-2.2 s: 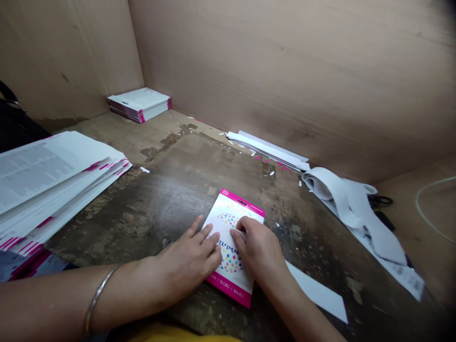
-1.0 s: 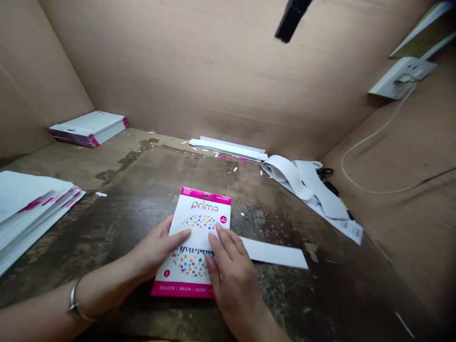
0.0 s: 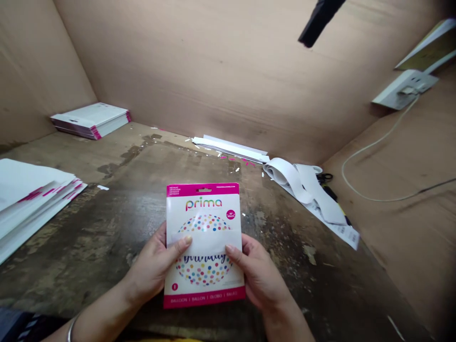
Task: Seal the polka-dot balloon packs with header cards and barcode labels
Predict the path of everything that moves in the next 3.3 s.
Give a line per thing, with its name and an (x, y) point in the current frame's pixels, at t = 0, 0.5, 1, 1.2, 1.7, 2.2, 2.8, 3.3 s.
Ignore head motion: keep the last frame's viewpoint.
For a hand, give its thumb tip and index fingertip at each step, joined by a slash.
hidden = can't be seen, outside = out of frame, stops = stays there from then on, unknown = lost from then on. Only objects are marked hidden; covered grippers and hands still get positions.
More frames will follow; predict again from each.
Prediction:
stack of polka-dot balloon packs: (204, 246) (213, 238) (205, 244) (205, 249) (206, 248) (204, 232) (207, 237) (205, 244)
white paper strip: (205, 242) (196, 231) (186, 231) (200, 237) (204, 239) (190, 232) (196, 237) (202, 238)
left hand: (195, 236)/(188, 215) (174, 225)/(193, 238) (172, 228)/(177, 230) (181, 235)/(187, 238) (183, 240)/(186, 244) (184, 233)/(189, 231) (185, 234)/(190, 232) (187, 237)/(189, 236)
right hand: (226, 245)/(217, 234) (233, 242)/(223, 228) (215, 243)/(211, 234) (211, 245)/(207, 239) (231, 259)/(229, 243) (174, 273)/(185, 233) (165, 280)/(173, 243) (197, 302)/(198, 253)

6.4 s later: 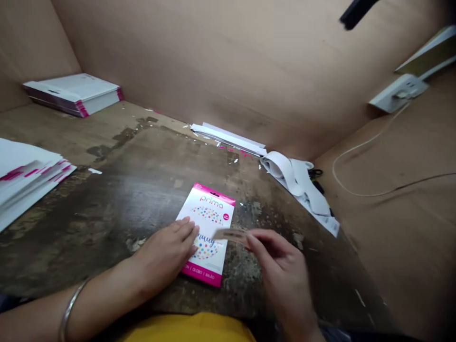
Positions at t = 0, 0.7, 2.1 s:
white paper strip: (207, 226) (195, 224) (197, 226)
barcode label: (232, 235) (206, 225) (204, 226)
right hand: (251, 242)/(249, 243) (214, 225)/(217, 231) (218, 225)/(222, 221)

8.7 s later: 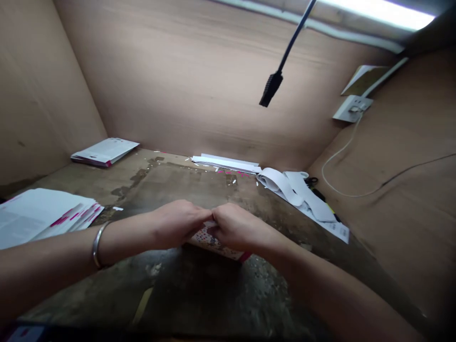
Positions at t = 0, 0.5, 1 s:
stack of polka-dot balloon packs: (216, 241) (215, 241) (206, 251)
left hand: (204, 228)/(209, 230) (198, 249)/(200, 232) (196, 250)/(194, 228)
right hand: (211, 230)/(216, 235) (224, 249)/(219, 243) (219, 237)/(218, 235)

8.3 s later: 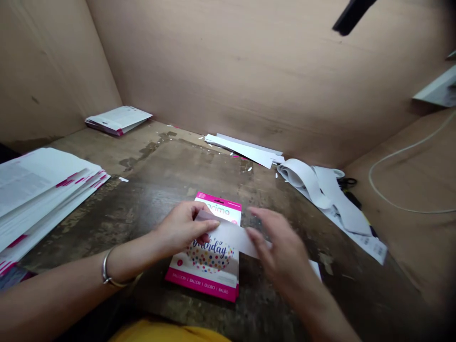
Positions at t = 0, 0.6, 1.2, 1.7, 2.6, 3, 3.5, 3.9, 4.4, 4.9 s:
stack of polka-dot balloon packs: (209, 247) (212, 247) (209, 246) (207, 245) (218, 248) (212, 251) (208, 242) (213, 245) (227, 239) (228, 246)
white paper strip: (239, 239) (216, 230) (278, 254) (276, 258) (286, 252) (244, 245) (269, 237) (219, 238) (228, 233) (197, 225)
left hand: (217, 223)/(211, 223) (189, 265)/(202, 256) (191, 264)/(201, 254) (188, 231)/(191, 214) (216, 234)/(210, 220) (209, 236)/(202, 221) (206, 232)/(197, 216) (207, 235)/(199, 216) (192, 216)/(201, 221) (195, 224)/(192, 226)
right hand: (259, 228)/(256, 215) (222, 226)/(226, 240) (218, 230)/(220, 230) (220, 257)/(215, 240) (244, 243)/(244, 245) (274, 228)/(273, 222) (214, 262)/(227, 233) (236, 243)/(235, 226) (248, 242)/(239, 228) (245, 246)/(236, 235)

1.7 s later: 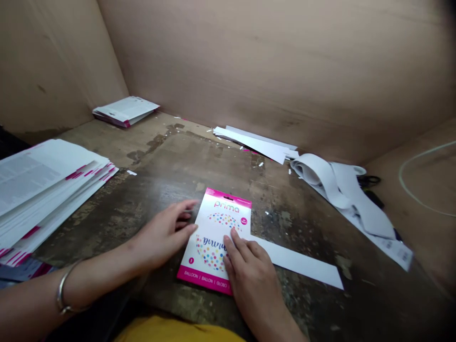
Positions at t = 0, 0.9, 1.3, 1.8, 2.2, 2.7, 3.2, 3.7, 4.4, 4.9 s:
stack of polka-dot balloon packs: (217, 242) (229, 247) (224, 250) (219, 240) (225, 244) (239, 238) (239, 244) (232, 240) (231, 246) (227, 237)
white paper strip: (292, 260) (304, 255) (258, 246) (286, 238) (231, 237) (241, 233) (207, 222) (212, 221) (228, 234) (221, 226)
left hand: (198, 228)/(200, 210) (228, 233)/(220, 217) (220, 235)/(211, 218) (218, 231)/(207, 212) (220, 234)/(209, 212) (203, 213)/(212, 219) (205, 222)/(202, 223) (202, 214)/(202, 219) (210, 234)/(210, 240) (213, 230)/(214, 233)
right hand: (230, 256)/(225, 237) (258, 243)/(256, 245) (292, 229)/(291, 222) (224, 261)/(239, 231) (251, 244)/(247, 224) (264, 244)/(251, 227) (259, 246)/(247, 233) (248, 242)/(241, 229) (253, 257)/(252, 239) (212, 264)/(217, 231)

